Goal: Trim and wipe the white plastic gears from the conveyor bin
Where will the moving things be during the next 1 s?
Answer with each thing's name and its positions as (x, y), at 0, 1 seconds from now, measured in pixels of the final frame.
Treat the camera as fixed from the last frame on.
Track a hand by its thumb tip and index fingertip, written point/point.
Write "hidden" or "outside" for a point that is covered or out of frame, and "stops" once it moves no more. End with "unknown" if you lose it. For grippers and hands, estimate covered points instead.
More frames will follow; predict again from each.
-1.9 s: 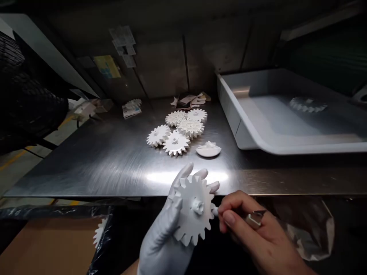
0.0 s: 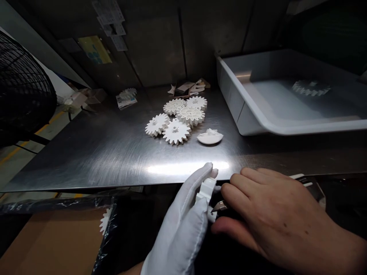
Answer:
right hand: (213, 219)/(235, 211) (217, 212)/(239, 210)

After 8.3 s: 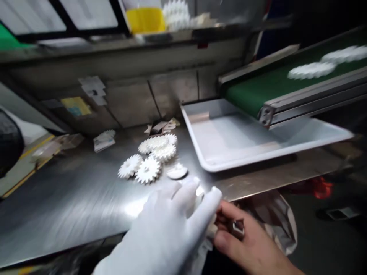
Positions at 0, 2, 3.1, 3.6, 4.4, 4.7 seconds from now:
white plastic gear: (204, 218) (160, 245) (163, 248) (141, 246) (159, 221) (157, 218)
metal utility knife: (237, 227) (198, 222) (199, 226) (200, 229) (202, 234) (205, 233)
left hand: (196, 235)/(220, 195) (159, 218)/(173, 203) (149, 220)/(168, 214) (120, 226)/(167, 202) (180, 256)/(156, 183) (184, 244)/(142, 184)
right hand: (218, 237)/(203, 222) (165, 256)/(177, 231) (163, 256)/(185, 248) unknown

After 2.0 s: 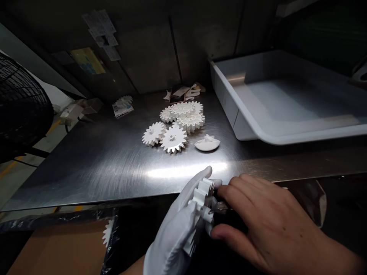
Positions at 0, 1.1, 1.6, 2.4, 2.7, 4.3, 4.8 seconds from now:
white plastic gear: (201, 214) (201, 215) (191, 218) (207, 193) (207, 190) hidden (169, 116)
metal utility knife: (252, 199) (254, 204) (260, 208) (269, 216) (266, 213) hidden hidden
left hand: (199, 187)/(210, 174) (184, 187)/(200, 183) (161, 192)/(215, 173) (238, 234)/(198, 148) (234, 219)/(192, 145) unknown
right hand: (213, 228)/(220, 204) (211, 228)/(233, 222) unknown

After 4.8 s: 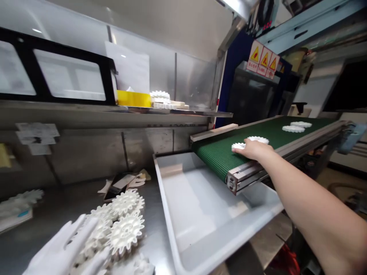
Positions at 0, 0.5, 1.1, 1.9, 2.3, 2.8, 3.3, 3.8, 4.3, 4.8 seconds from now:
white plastic gear: (240, 147) (204, 211) outside outside outside outside outside outside outside outside
right hand: (236, 146)/(242, 144) (198, 258)/(189, 194) unknown

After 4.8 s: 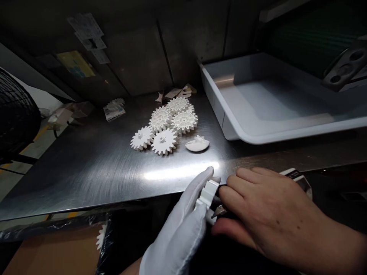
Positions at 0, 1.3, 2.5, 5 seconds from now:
white plastic gear: (206, 200) (200, 214) (210, 205) (180, 107)
metal utility knife: (258, 192) hidden (255, 201) (258, 174)
left hand: (206, 197)/(209, 171) (171, 180)/(218, 181) (225, 208)/(216, 157) (168, 143)/(214, 137)
right hand: (211, 224)/(232, 212) (231, 230)/(221, 227) (229, 211)/(235, 209) (230, 188)/(207, 123)

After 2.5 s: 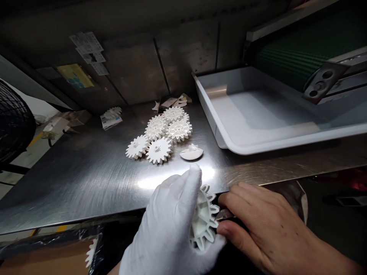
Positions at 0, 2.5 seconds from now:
white plastic gear: (202, 217) (176, 116)
metal utility knife: (244, 212) (241, 187)
left hand: (215, 220)/(205, 170) (159, 156)/(204, 149)
right hand: (218, 224)/(226, 220) (220, 199)/(195, 139)

